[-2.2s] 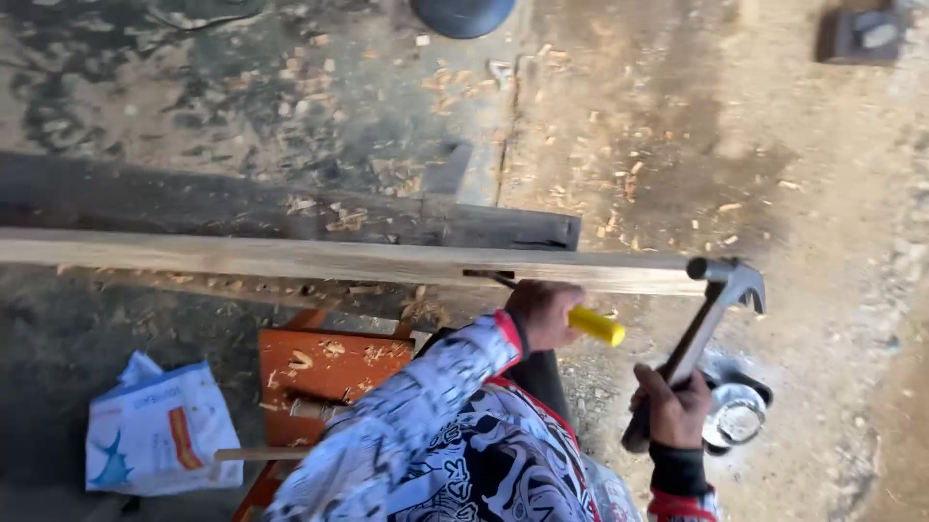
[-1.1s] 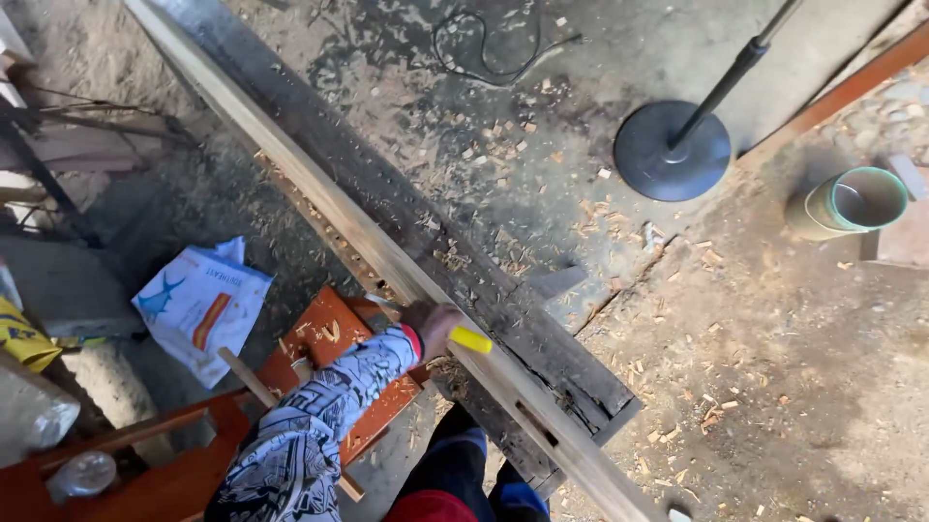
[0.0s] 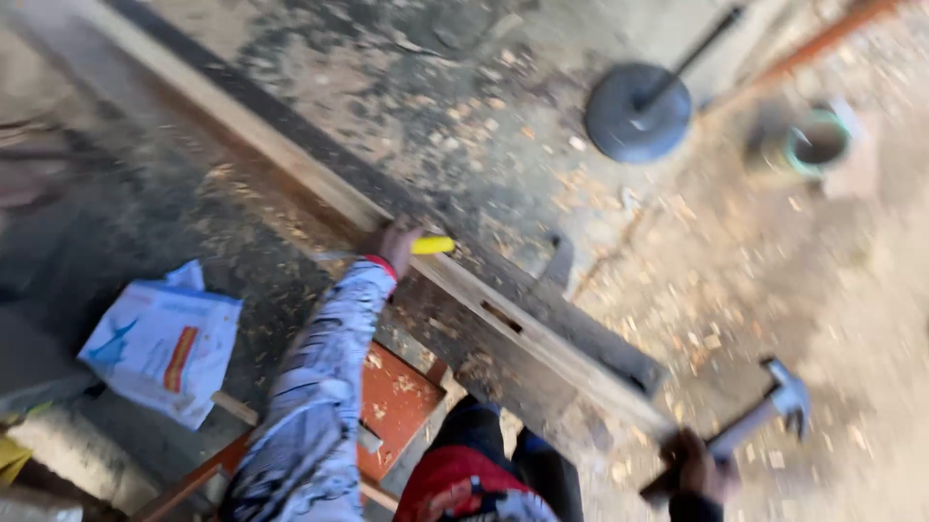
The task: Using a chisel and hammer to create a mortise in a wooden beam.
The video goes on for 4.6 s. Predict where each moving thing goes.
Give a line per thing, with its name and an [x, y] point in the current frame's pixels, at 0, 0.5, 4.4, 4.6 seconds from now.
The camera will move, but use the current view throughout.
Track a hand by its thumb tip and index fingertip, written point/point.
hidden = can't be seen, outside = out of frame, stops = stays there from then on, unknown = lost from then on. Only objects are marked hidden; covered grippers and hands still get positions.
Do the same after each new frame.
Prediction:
yellow-handled chisel: [421, 246] [610, 455] hidden outside
claw hammer: [740, 428] outside hidden [510, 477]
long pale wooden beam with mortise: [348, 203] [430, 269] stops
red-brown wooden chair: [370, 413] [370, 413] [246, 500] [257, 503]
left hand: [419, 225]/[419, 219] [610, 478]/[614, 447] [160, 505]/[156, 492] [164, 517]/[163, 510]
right hand: [690, 432]/[693, 438] outside unknown

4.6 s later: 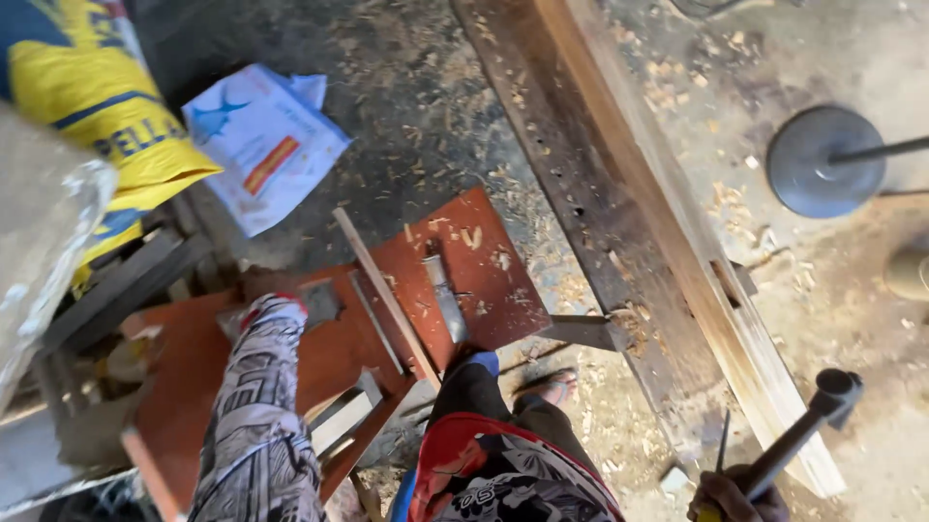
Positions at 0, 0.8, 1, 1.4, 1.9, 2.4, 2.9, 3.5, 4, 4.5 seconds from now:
yellow-handled chisel: [714, 493] [683, 521] outside outside outside [842, 463] [813, 430] [808, 406] [795, 392] [798, 436]
claw hammer: [791, 442] [767, 457] [756, 478] [782, 514] [913, 508] outside outside outside outside outside
red-brown wooden chair: [356, 319] [364, 271] [388, 247] [446, 271] [386, 159] stops
left hand: [286, 284]/[280, 276] [267, 248]/[262, 246] [274, 226]/[268, 214] [402, 279]/[411, 242] outside [854, 493]/[845, 470] [824, 459]/[815, 433] [821, 430]/[810, 408] [804, 416]/[791, 392] [790, 448]/[779, 431]
right hand: [711, 478]/[717, 482] [698, 473]/[705, 476] [688, 486]/[691, 492] outside outside outside outside outside [743, 467]/[724, 462] outside/[712, 506]

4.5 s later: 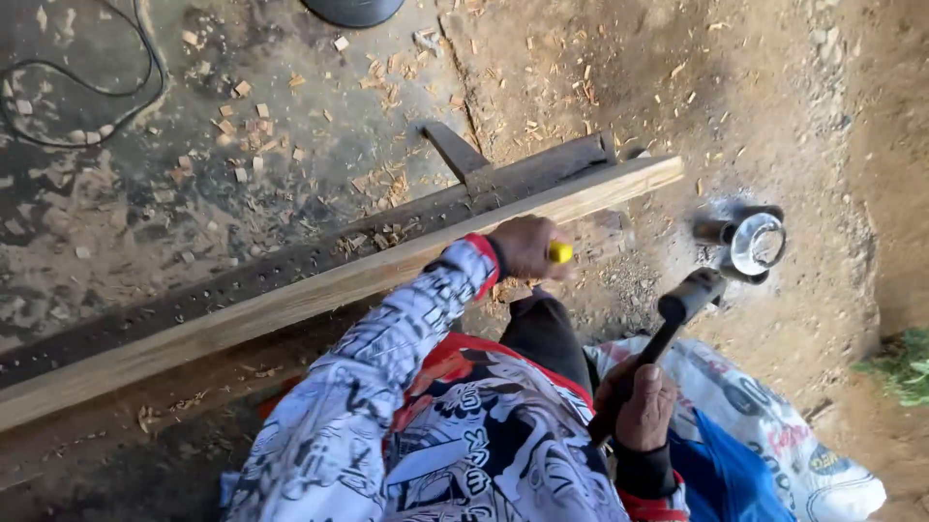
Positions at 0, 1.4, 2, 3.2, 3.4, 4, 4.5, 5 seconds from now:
yellow-handled chisel: [557, 251] [564, 255] [546, 247] [572, 225] [579, 239] [592, 235] [586, 240] [560, 247]
claw hammer: [656, 345] [798, 353] [767, 281] [658, 370] [672, 363] [784, 319] [778, 303] [804, 293]
left hand: [565, 276]/[553, 263] [587, 288]/[550, 267] [564, 279]/[540, 263] [602, 257]/[567, 246] [601, 271]/[566, 254] [611, 269]/[579, 253] [601, 272]/[580, 255] [576, 288]/[557, 273]
right hand: [646, 368]/[609, 385] [718, 346]/[728, 352] [700, 305]/[703, 320] [615, 390]/[628, 396] [626, 384]/[641, 391] [715, 332]/[716, 345] [730, 297]/[731, 313] [744, 292]/[744, 308]

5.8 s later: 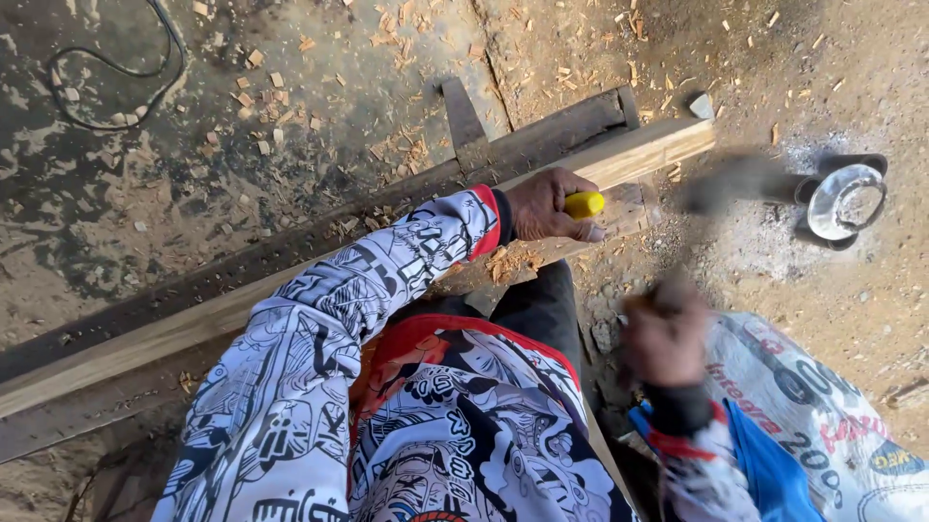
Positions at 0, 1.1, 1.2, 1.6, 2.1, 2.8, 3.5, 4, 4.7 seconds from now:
yellow-handled chisel: [581, 204] [584, 201] [583, 199] [560, 199] [517, 223] [579, 196] [584, 200] [572, 194] [553, 193]
claw hammer: [690, 254] [745, 229] [840, 246] [745, 221] [632, 274] [651, 295] [796, 254] [822, 254] [576, 242]
left hand: [598, 242]/[576, 226] [590, 231]/[574, 224] [591, 228]/[579, 220] [568, 228]/[554, 219] [535, 257]/[508, 235] [604, 235]/[562, 207] [596, 232]/[585, 220] [580, 223]/[559, 210] [571, 219]/[580, 192]
right hand: [629, 303]/[642, 314] [686, 274]/[688, 283] [743, 261]/[736, 274] [683, 267]/[689, 280] [589, 299]/[597, 306] [597, 332]/[613, 336] [711, 292]/[714, 296] [744, 273]/[732, 295] [555, 300]/[562, 286]

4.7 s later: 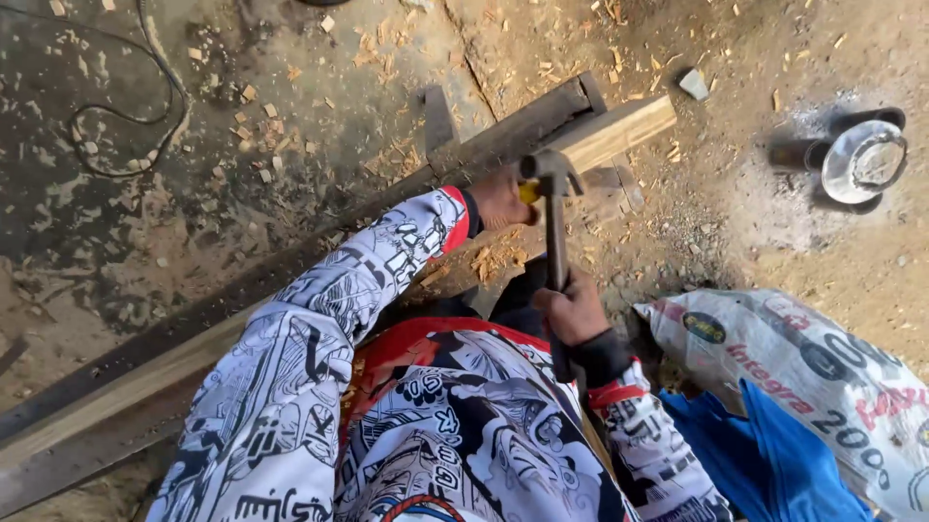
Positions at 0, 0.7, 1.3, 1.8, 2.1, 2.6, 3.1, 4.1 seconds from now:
yellow-handled chisel: [527, 191] [524, 192] [534, 199] [541, 196] [542, 197] [534, 210] [514, 206] [491, 277]
claw hammer: [556, 239] [636, 269] [654, 276] [813, 263] [625, 235] [618, 247] [574, 240] [643, 218]
left hand: [546, 216]/[553, 189] [554, 223]/[516, 211] [555, 235]/[520, 209] [558, 224]/[534, 216] [554, 216]/[540, 208] [548, 216]/[532, 209] [529, 228]/[513, 214] [498, 286]/[505, 227]
right hand: [539, 297]/[546, 284] [589, 311]/[606, 314] [594, 305]/[612, 312] [705, 270]/[710, 270] [598, 297]/[616, 300] [597, 299]/[608, 301] [561, 299]/[571, 303] [608, 265]/[622, 265]

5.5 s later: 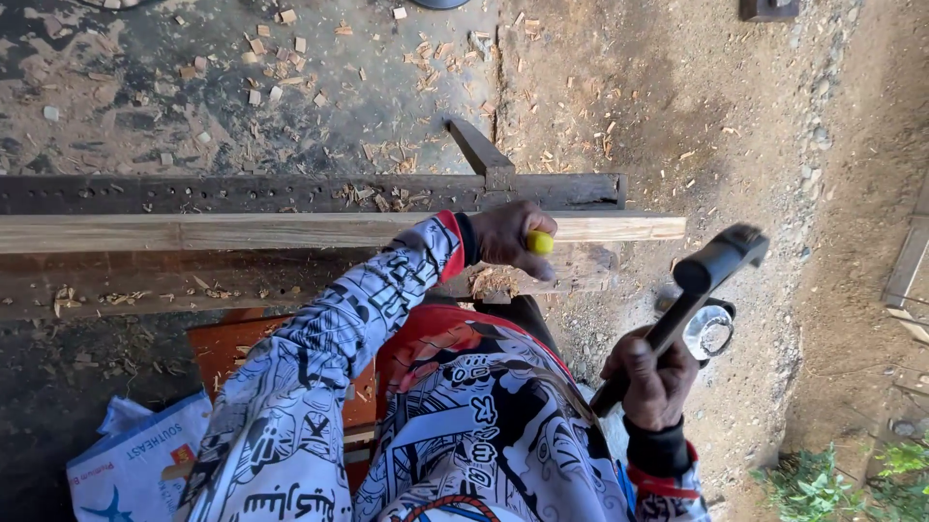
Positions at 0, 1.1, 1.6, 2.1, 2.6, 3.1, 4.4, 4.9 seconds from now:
yellow-handled chisel: [539, 242] [481, 250] [525, 264] [515, 302] [514, 296] [510, 279] [564, 293] [558, 268]
claw hammer: [671, 322] [586, 294] [662, 362] [645, 352] [635, 354] [628, 392] [646, 318] [665, 323]
left hand: [547, 280]/[531, 257] [503, 289]/[484, 257] [539, 276]/[531, 264] [524, 330]/[516, 300] [542, 306]/[515, 293] [524, 284]/[508, 276] [577, 308]/[580, 287] [574, 284]/[572, 267]
right hand: [636, 343]/[628, 345] [576, 324]/[577, 336] [613, 372]/[622, 371] [595, 367]/[605, 372] [592, 371]/[606, 380] [593, 376]/[588, 359] [649, 325]/[616, 334] [672, 336]/[634, 346]

